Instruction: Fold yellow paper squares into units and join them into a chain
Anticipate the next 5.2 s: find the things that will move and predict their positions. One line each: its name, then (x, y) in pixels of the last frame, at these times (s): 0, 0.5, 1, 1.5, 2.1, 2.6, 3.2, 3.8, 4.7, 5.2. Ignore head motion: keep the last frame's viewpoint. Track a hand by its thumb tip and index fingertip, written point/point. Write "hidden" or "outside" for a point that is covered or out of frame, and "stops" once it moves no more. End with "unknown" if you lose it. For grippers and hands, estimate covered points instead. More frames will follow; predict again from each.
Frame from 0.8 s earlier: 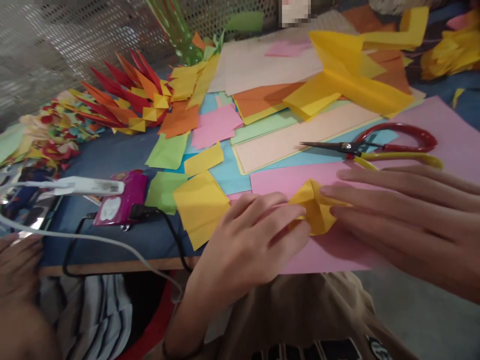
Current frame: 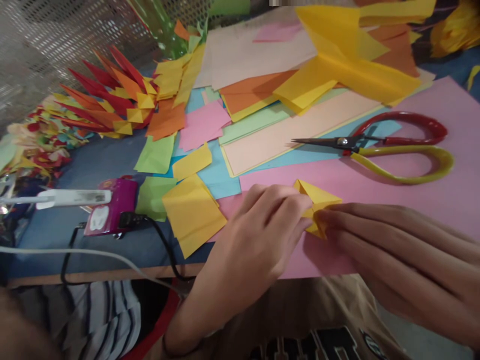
yellow origami paper: (315, 206) (311, 203) (311, 204) (310, 212) (317, 231) (317, 233) (317, 230) (307, 248) (300, 245) (302, 245)
left hand: (309, 219)/(311, 215) (301, 249)/(300, 220) (307, 262)/(302, 216) (306, 230)/(314, 210) (302, 210)/(304, 216) (305, 200)/(304, 211) (300, 200)/(299, 191) (274, 249)/(292, 238) (279, 228)/(292, 219) (289, 236)/(300, 228)
right hand: (360, 258)/(329, 241) (351, 264)/(322, 244) (357, 266)/(322, 245) (350, 275)/(317, 259) (341, 251)/(331, 235) (341, 247)/(325, 225) (343, 236)/(331, 214) (337, 245)/(335, 244) (342, 254)/(308, 242) (323, 256)/(313, 236)

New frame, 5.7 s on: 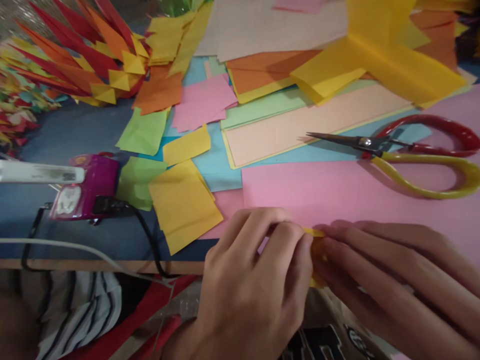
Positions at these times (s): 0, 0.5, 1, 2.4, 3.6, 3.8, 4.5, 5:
yellow origami paper: (315, 255) (311, 254) (311, 254) (289, 258) (294, 246) (294, 245) (293, 248) (289, 244)
left hand: (298, 232)/(303, 245) (291, 224)/(296, 242) (287, 226)/(293, 237) (278, 249)/(283, 234) (288, 230)/(295, 233) (283, 223)/(291, 232) (283, 212)/(284, 228) (279, 210)/(284, 199)
right hand: (334, 265)/(327, 245) (328, 260)/(322, 236) (335, 269)/(322, 242) (308, 274)/(310, 260) (326, 256)/(306, 237) (327, 262)/(310, 244) (319, 252)/(307, 231) (313, 247)/(312, 233)

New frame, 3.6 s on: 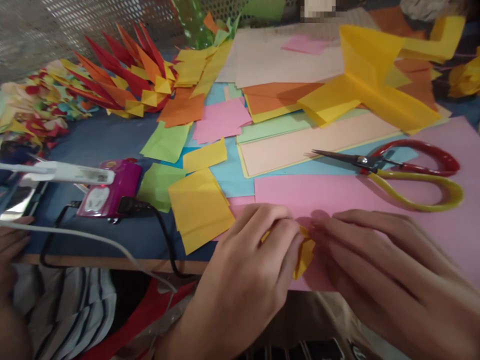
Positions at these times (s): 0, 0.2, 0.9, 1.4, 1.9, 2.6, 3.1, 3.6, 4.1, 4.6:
yellow origami paper: (302, 250) (302, 249) (301, 251) (297, 247) (291, 243) (292, 245) (291, 245) (299, 242) stops
left hand: (298, 233)/(303, 237) (292, 227)/(300, 236) (292, 218)/(293, 232) (288, 216)/(293, 207) (286, 213)/(279, 193) (275, 237)/(289, 228) (284, 226)/(295, 232) (285, 214)/(288, 229) (283, 215)/(288, 231) (286, 213)/(287, 225)
right hand: (331, 261)/(313, 242) (332, 267)/(316, 248) (325, 258)/(313, 236) (319, 252)/(319, 238) (319, 257)/(315, 244) (310, 285)/(303, 271) (314, 260)/(304, 242) (317, 254)/(307, 230) (319, 250)/(307, 229) (313, 244)/(303, 221)

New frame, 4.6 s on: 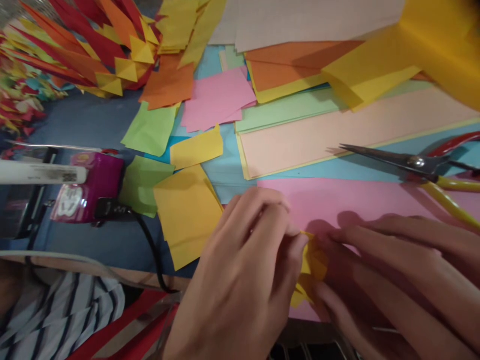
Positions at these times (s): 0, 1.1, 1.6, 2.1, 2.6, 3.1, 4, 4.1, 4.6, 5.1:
yellow origami paper: (311, 268) (311, 274) (321, 281) (317, 270) (317, 270) (321, 269) (317, 264) (318, 263) (319, 262) (326, 273)
left hand: (297, 232)/(298, 248) (286, 258)/(294, 267) (296, 272)/(313, 277) (286, 289)/(305, 275) (292, 281)/(302, 277) (303, 277)/(308, 275) (295, 261)/(294, 285) (292, 256)/(292, 278) (297, 255)/(292, 278) (303, 257)/(305, 272)
right hand: (330, 269)/(319, 242) (335, 268)/(335, 237) (358, 275)/(341, 268) (377, 322)/(342, 297) (377, 314)/(331, 282) (347, 286)/(334, 270) (339, 284)/(336, 284) (337, 280)/(336, 283) (336, 278)/(342, 286) (340, 306)/(341, 294)

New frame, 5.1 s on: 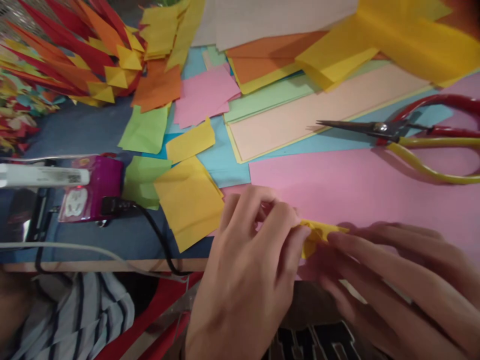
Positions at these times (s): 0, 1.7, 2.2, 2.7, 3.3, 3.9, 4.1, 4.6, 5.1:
yellow origami paper: (189, 201) hidden (208, 192) (306, 236) (312, 230) (309, 230) (311, 230) (303, 229) (321, 232)

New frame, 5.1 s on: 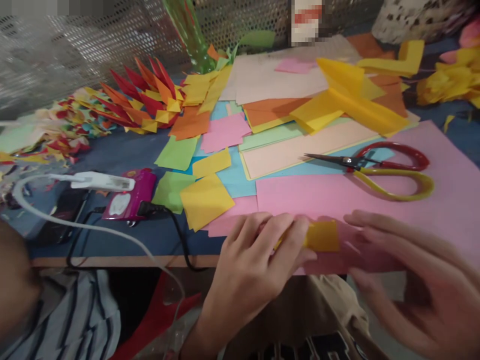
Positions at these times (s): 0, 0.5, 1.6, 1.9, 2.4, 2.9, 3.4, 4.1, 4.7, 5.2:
yellow origami paper: (311, 236) (299, 222) (307, 214) (308, 214) (312, 242) (322, 249) (330, 255) (332, 256) (313, 227) (317, 217)
left hand: (307, 248)/(305, 219) (290, 244)/(297, 248) (298, 225)/(295, 233) (293, 225)/(291, 221) (299, 222)/(319, 200) (311, 214)/(314, 214) (319, 241)/(327, 236) (310, 243)/(323, 231) (286, 240)/(303, 221) (316, 236)/(313, 230)
right hand: (352, 259)/(353, 225) (349, 257)/(329, 254) (335, 270)/(316, 257) (325, 266)/(316, 255) (342, 267)/(332, 255) unknown

